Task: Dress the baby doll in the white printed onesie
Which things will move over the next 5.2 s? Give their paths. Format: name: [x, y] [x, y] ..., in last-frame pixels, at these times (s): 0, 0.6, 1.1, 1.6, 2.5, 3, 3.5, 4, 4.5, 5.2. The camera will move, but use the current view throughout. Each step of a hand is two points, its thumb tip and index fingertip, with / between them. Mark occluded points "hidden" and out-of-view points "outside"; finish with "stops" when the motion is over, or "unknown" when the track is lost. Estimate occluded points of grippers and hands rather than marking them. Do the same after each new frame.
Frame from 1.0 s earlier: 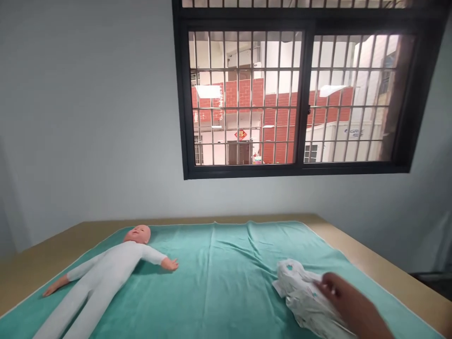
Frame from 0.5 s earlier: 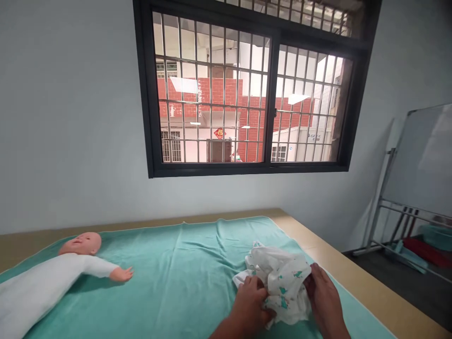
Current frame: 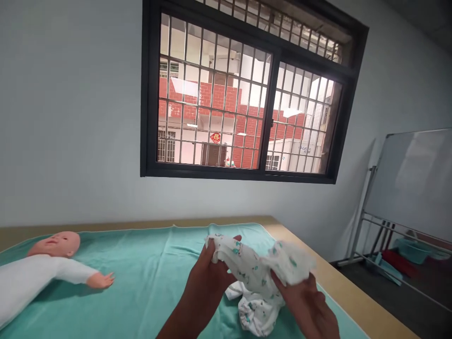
white printed baby shirt: [258, 266] [118, 249] [74, 314] [161, 308] [165, 271] [167, 309] [173, 314] [160, 315] [157, 320] [167, 317]
left hand: [215, 236]/[233, 235] [15, 239]/[53, 204] unknown
right hand: [321, 278]/[295, 254] [158, 280]/[150, 273] [198, 263]/[196, 257] [198, 271]/[202, 268] [214, 243]/[217, 242] [211, 243]/[218, 254] [199, 272]/[200, 265] [190, 288]/[188, 277] [189, 289]/[187, 279] [207, 273]/[207, 279]

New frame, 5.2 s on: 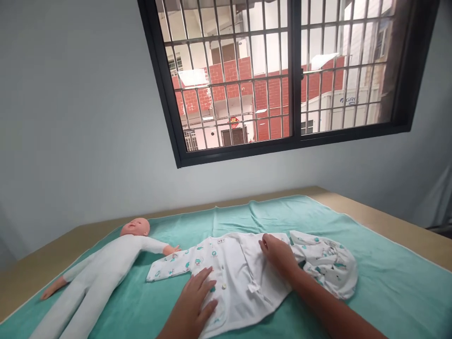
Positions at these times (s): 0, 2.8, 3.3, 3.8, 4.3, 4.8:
baby doll: [110, 264] [229, 248] [233, 251] [228, 256] [226, 258] [223, 262]
white printed baby shirt: [233, 278] [200, 284] [200, 284] [198, 288] [197, 281] [198, 275]
left hand: [216, 302]/[220, 285] [213, 284]/[205, 266] [196, 274]/[198, 277] [179, 251]/[183, 252] [181, 242]/[183, 246] [190, 236]/[195, 240]
right hand: [261, 242]/[262, 247] [233, 214]/[236, 222] [238, 219]/[244, 216] [187, 260]/[185, 250] [193, 247]/[185, 241] [218, 235]/[219, 232]

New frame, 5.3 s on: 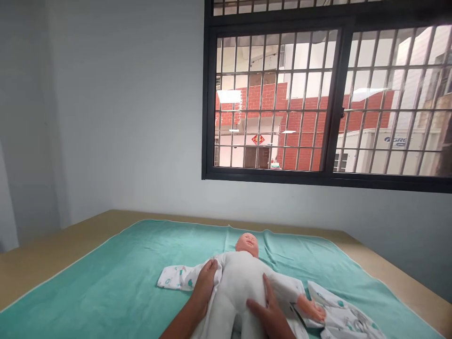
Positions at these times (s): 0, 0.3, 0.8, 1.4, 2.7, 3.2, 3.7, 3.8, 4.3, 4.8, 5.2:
baby doll: [233, 292] [232, 291] [236, 298] [236, 298] [223, 278] [220, 280] [232, 298] [220, 290] stops
white printed baby shirt: [194, 280] [196, 283] [221, 286] [233, 289] [262, 314] [283, 307] [258, 282] [247, 289] [218, 289] stops
white printed baby pants: [346, 317] [346, 317] [346, 317] [346, 317] [346, 317] [346, 317] [346, 317] [346, 317] [346, 317] [336, 312] outside
left hand: [220, 258]/[221, 266] [232, 244]/[229, 255] [219, 322]/[221, 300] [248, 318]/[244, 335] [255, 269]/[260, 268] [253, 275]/[254, 276] [244, 246]/[243, 252] [243, 255]/[241, 250] [212, 291]/[222, 280] outside outside

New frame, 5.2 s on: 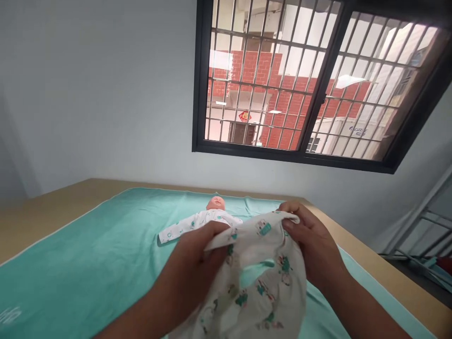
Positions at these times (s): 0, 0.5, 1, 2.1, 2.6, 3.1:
white printed baby pants: [254, 282] [186, 287] [197, 288] hidden hidden [230, 256]
left hand: [228, 242]/[233, 241] [186, 233]/[179, 253] [133, 238]/[121, 258] unknown
right hand: [280, 219]/[276, 218] [216, 265]/[209, 251] [250, 232]/[240, 251] unknown

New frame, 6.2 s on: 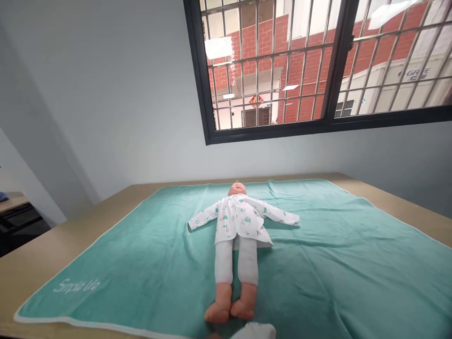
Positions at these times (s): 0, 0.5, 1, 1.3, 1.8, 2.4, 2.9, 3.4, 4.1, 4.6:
white printed baby pants: outside [239, 314] [251, 313] [250, 297] [263, 278] [233, 273] [223, 261] [226, 260] [221, 269] [227, 266]

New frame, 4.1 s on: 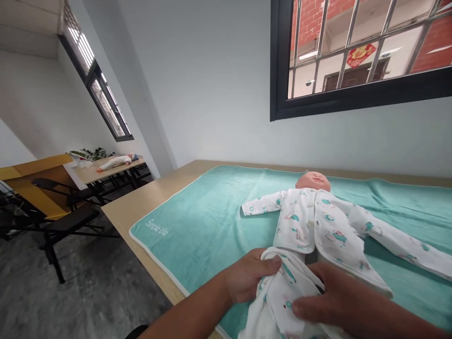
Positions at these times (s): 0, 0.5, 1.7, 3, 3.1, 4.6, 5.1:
white printed baby pants: [282, 297] [298, 304] [305, 316] [334, 337] [330, 337] [274, 327] [274, 301]
left hand: [278, 258]/[295, 267] [282, 263]/[296, 260] [282, 272]/[298, 274] [311, 300]/[305, 259] [304, 311]/[302, 263] unknown
right hand: [299, 307]/[289, 296] [306, 318]/[288, 295] [306, 332]/[290, 304] [325, 308]/[298, 281] [324, 313]/[297, 282] [282, 315]/[286, 320] [293, 325]/[283, 300]

